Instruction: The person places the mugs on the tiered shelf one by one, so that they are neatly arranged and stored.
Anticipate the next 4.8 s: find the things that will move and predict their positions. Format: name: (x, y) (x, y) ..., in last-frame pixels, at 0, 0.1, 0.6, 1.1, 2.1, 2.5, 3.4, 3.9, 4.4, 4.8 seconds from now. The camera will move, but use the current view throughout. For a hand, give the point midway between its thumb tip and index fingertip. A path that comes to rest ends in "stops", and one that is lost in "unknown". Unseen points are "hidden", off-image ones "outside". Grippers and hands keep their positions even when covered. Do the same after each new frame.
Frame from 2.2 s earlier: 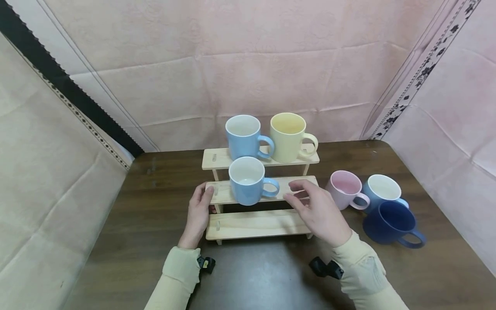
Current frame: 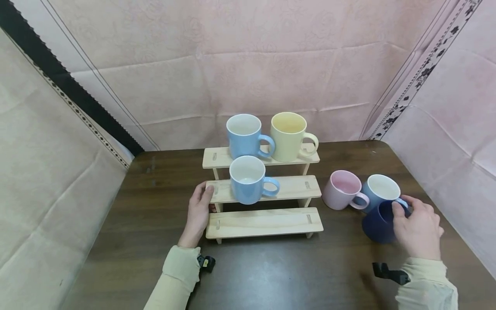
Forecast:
dark blue mug: (382, 223) (382, 223) (382, 223) (389, 223) (392, 223) (400, 217) (373, 196) (337, 189) (311, 183) (307, 180)
right hand: (399, 201) (404, 203) (415, 216) (412, 228) (415, 233) (427, 229) (397, 206) (359, 195) (332, 186) (327, 184)

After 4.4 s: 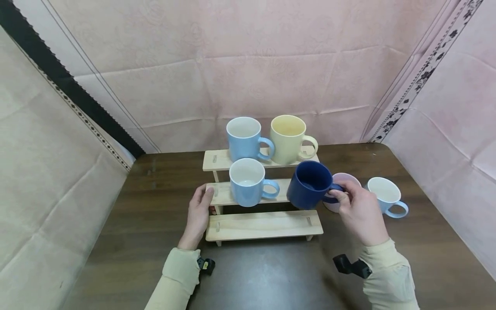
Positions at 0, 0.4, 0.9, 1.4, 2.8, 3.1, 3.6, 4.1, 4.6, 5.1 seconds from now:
dark blue mug: (310, 185) (306, 182) (303, 180) stops
right hand: (332, 189) (326, 187) (323, 184) (319, 181) (331, 186) (342, 189) (353, 191) (342, 195) (326, 198) (328, 198)

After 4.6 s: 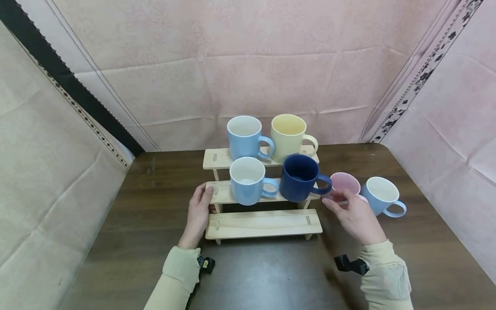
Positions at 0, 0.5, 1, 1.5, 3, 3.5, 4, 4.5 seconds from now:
pink mug: (342, 189) (342, 189) (342, 189) (342, 189) (347, 195) (343, 194) (345, 196) (353, 195)
right hand: (325, 197) (327, 197) (345, 193) (354, 193) (354, 205) (355, 206) (360, 207) (368, 208)

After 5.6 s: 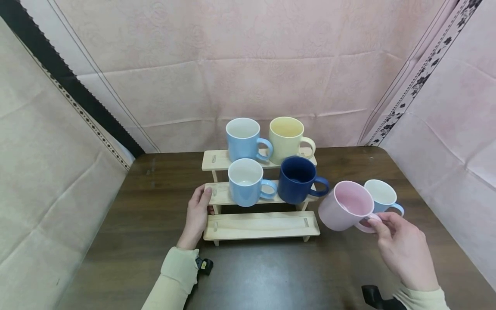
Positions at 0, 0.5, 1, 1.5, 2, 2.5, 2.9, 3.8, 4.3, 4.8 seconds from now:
pink mug: (346, 206) (342, 211) (321, 215) (281, 222) (262, 224) (250, 227) (246, 225) stops
right hand: (368, 217) (363, 221) (341, 225) (302, 227) (282, 228) (269, 230) (264, 228) (262, 228) (293, 216) (357, 196)

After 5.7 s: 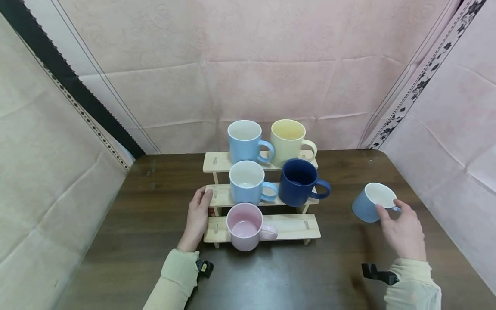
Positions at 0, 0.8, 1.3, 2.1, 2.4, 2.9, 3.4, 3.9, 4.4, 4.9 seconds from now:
light blue mug with white interior: (374, 202) (374, 202) (376, 201) (376, 206) (375, 207) (374, 207) (375, 210) (378, 209) (378, 211) (375, 216)
right hand: (387, 203) (388, 205) (389, 205) (388, 216) (388, 217) (386, 219) (388, 220) (394, 222) (395, 225) (391, 231)

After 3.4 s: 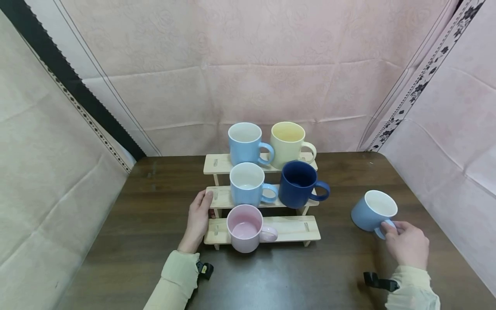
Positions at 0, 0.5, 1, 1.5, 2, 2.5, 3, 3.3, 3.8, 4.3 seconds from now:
light blue mug with white interior: (374, 211) (377, 211) (375, 213) (371, 217) (361, 219) (354, 221) (341, 222) (333, 221) (319, 222) hidden
right hand: (388, 222) (394, 224) (395, 226) (390, 232) (378, 232) (372, 233) (358, 232) (349, 229) (335, 229) unknown

